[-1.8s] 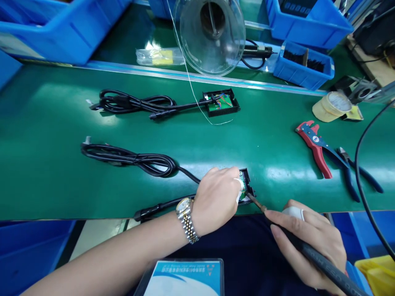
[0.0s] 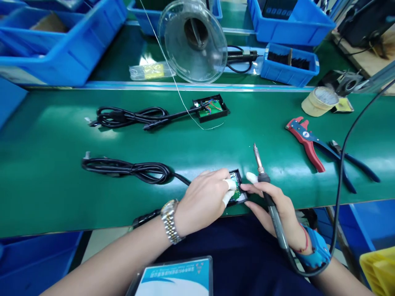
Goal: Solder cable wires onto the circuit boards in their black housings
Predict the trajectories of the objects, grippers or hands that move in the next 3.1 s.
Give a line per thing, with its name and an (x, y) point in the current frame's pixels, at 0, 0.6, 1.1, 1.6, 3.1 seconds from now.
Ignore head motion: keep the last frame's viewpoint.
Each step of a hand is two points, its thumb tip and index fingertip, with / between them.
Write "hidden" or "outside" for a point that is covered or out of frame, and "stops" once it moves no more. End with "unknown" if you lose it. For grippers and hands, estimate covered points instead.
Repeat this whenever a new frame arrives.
soldering iron: (268, 197) (275, 200) (276, 200) (277, 202) (291, 233)
left hand: (228, 191)/(229, 196) (220, 196)/(222, 207) (219, 194)/(221, 203) (229, 195)/(230, 199) (229, 190)/(229, 197)
right hand: (250, 204)/(252, 187) (251, 204)/(252, 187) (251, 204)/(252, 188) (250, 205)/(252, 188) (276, 217)/(263, 211)

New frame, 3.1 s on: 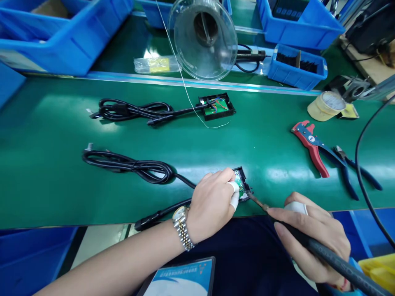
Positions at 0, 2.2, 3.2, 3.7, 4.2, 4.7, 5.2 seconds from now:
soldering iron: (309, 243) (377, 174) (360, 100) (356, 93) stops
black circuit board housing with cables: (233, 187) (234, 188) (228, 189) (225, 189) (232, 243) (225, 195) (223, 195)
right hand: (284, 222)/(271, 215) (354, 163)/(367, 156) (371, 88)/(362, 94) (342, 119)/(331, 123) outside/(357, 139) (284, 197)/(278, 187) (252, 190)/(244, 185)

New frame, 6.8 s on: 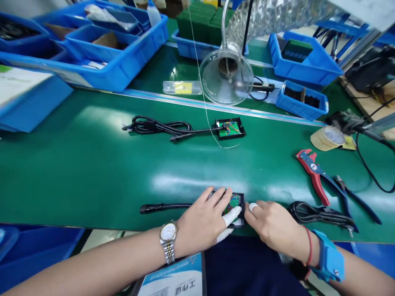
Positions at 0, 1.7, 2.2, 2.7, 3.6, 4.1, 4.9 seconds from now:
black circuit board housing with cables: (230, 128) (207, 150) (216, 142) (204, 162) (205, 162) (205, 162) (201, 163)
left hand: (232, 227)/(239, 207) (164, 104)/(211, 116) (210, 158)/(214, 130) (198, 179)/(203, 160) (197, 179)/(202, 155) (210, 160)/(212, 160) (205, 177)/(205, 151)
right hand: (252, 218)/(246, 217) (168, 124)/(182, 78) (298, 122)/(282, 133) (241, 163)/(237, 157) (222, 158)/(217, 153) (216, 162)/(216, 158) (216, 162)/(218, 167)

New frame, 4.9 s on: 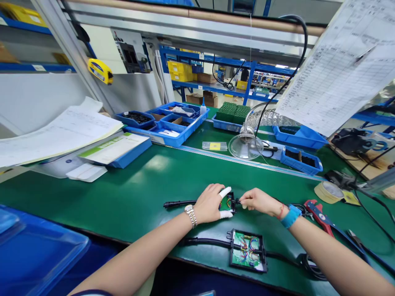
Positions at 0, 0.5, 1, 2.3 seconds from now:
left hand: (231, 214)/(232, 192) (228, 217)/(229, 198) (228, 215)/(228, 201) (228, 216)/(227, 201)
right hand: (240, 202)/(240, 207) (239, 202)/(239, 207) (238, 204)/(236, 207) (263, 214)/(258, 208)

